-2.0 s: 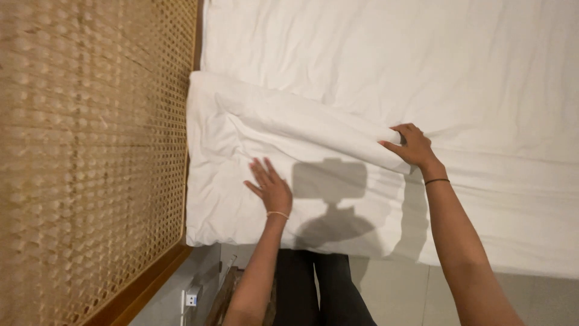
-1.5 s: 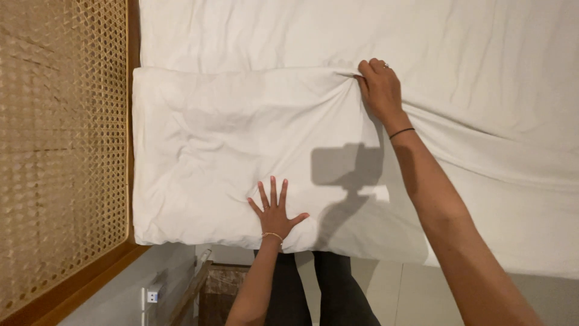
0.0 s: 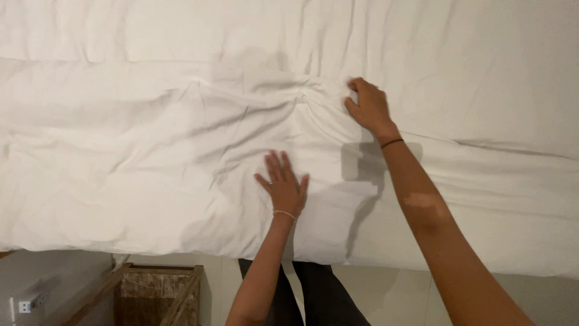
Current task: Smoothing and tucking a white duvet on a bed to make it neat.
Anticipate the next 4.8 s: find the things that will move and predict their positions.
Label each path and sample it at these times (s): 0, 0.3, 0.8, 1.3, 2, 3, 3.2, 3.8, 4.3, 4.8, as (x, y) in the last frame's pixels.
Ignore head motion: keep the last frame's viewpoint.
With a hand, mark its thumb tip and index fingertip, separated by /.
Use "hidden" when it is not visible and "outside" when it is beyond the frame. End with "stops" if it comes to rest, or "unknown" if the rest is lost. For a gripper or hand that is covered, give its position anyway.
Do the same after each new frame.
white duvet: (289, 122) (316, 135) (368, 124) (424, 133) (474, 135) (569, 141) outside outside outside outside
left hand: (307, 176)/(283, 154) (370, 232)/(368, 200) (386, 200)/(373, 175) (484, 234)/(494, 202) (558, 242)/(567, 218) outside outside outside outside outside
right hand: (346, 98)/(351, 85) (411, 145)/(415, 139) (425, 91)/(430, 83) (543, 103)/(546, 103) outside outside outside outside outside outside

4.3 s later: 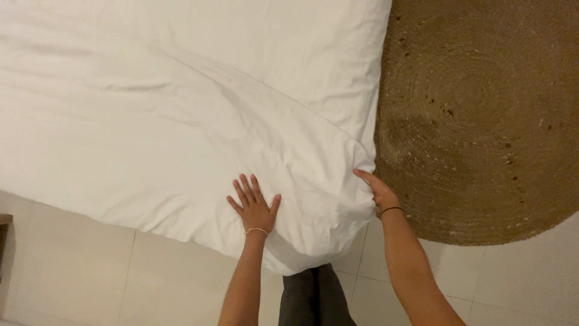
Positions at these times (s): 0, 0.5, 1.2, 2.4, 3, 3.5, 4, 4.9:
white duvet: (199, 109) (197, 89) (243, 87) (140, 33) (124, 69) outside outside outside
left hand: (279, 195)/(252, 176) (281, 191)/(254, 174) (292, 175)/(265, 169) (320, 139)/(299, 148) (262, 121)/(245, 150) (294, 66)/(279, 90) (285, 20)/(286, 20) outside/(368, 14)
right hand: (353, 170)/(355, 175) (407, 135)/(387, 134) (427, 100)/(404, 111) (331, 65)/(318, 53) outside outside outside outside

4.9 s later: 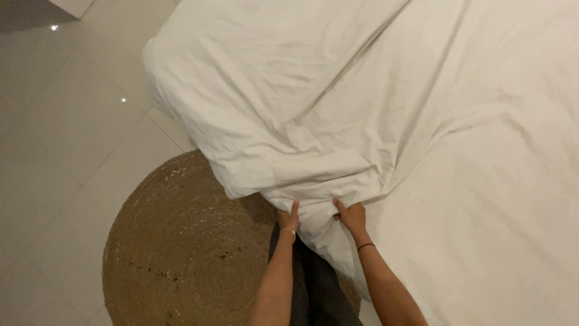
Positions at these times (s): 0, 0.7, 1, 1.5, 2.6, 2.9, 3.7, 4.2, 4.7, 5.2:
white duvet: (398, 127) (396, 171) (411, 193) (454, 208) (472, 237) (514, 266) (533, 303) (514, 299) (576, 317) outside
left hand: (299, 197)/(282, 204) (316, 249)/(313, 257) (371, 299)/(364, 285) (395, 283)/(392, 284) (447, 325)/outside outside outside outside outside outside
right hand: (333, 199)/(340, 206) (382, 247)/(379, 247) (418, 266)/(442, 273) (449, 285)/(453, 286) (488, 319)/(489, 324) outside outside outside outside outside

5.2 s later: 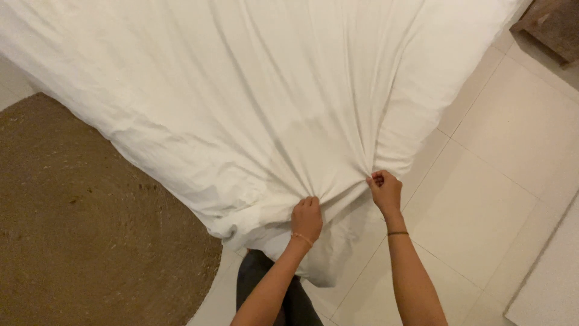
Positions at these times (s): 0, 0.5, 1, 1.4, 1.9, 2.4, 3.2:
white duvet: (280, 95) (273, 117) (289, 131) (315, 161) (324, 148) (338, 153) (330, 131)
left hand: (317, 207)/(316, 209) (294, 246)/(273, 236) (335, 276)/(332, 271) (366, 285)/(350, 274) (362, 271)/(359, 274) (298, 273)/(299, 285) (339, 290)/(320, 290)
right hand: (367, 179)/(373, 178) (306, 210)/(323, 212) (353, 235)/(355, 218) (370, 223)/(387, 222) (418, 237)/(415, 243) (392, 237)/(399, 223) (407, 243)/(422, 228)

